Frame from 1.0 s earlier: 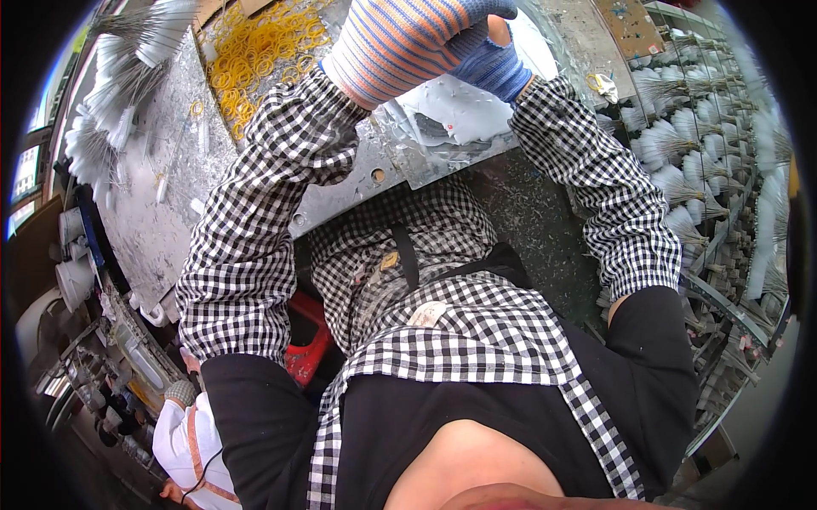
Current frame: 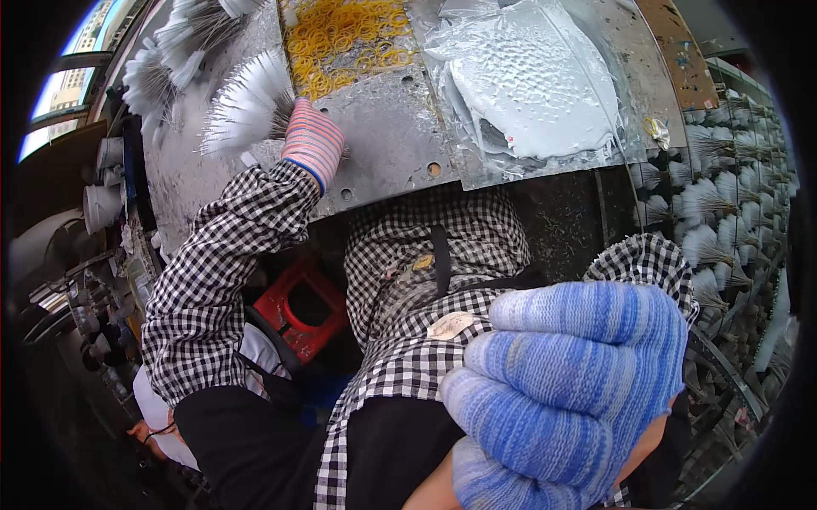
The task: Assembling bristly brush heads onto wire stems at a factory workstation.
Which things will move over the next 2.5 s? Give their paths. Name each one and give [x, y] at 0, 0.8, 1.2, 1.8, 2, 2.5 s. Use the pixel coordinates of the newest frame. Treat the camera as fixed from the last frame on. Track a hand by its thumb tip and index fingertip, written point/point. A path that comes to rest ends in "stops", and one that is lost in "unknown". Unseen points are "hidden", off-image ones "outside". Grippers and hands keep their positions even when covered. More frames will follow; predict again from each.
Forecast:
bundle of white bristle brushes on wire stems: [259, 105] [284, 131] [312, 125] [312, 117] [312, 111] [290, 112]
left hand: [317, 143]/[313, 141] [341, 153]/[335, 143] [353, 149]/[345, 138] [354, 150]/[353, 132] [358, 144]/[352, 128] [346, 146]/[340, 136]
right hand: [469, 452]/[472, 407] [371, 92]/[349, 82] [363, 36]/[363, 33] [510, 307]/[490, 301] [518, 311]/[493, 298] [525, 284]/[502, 290]

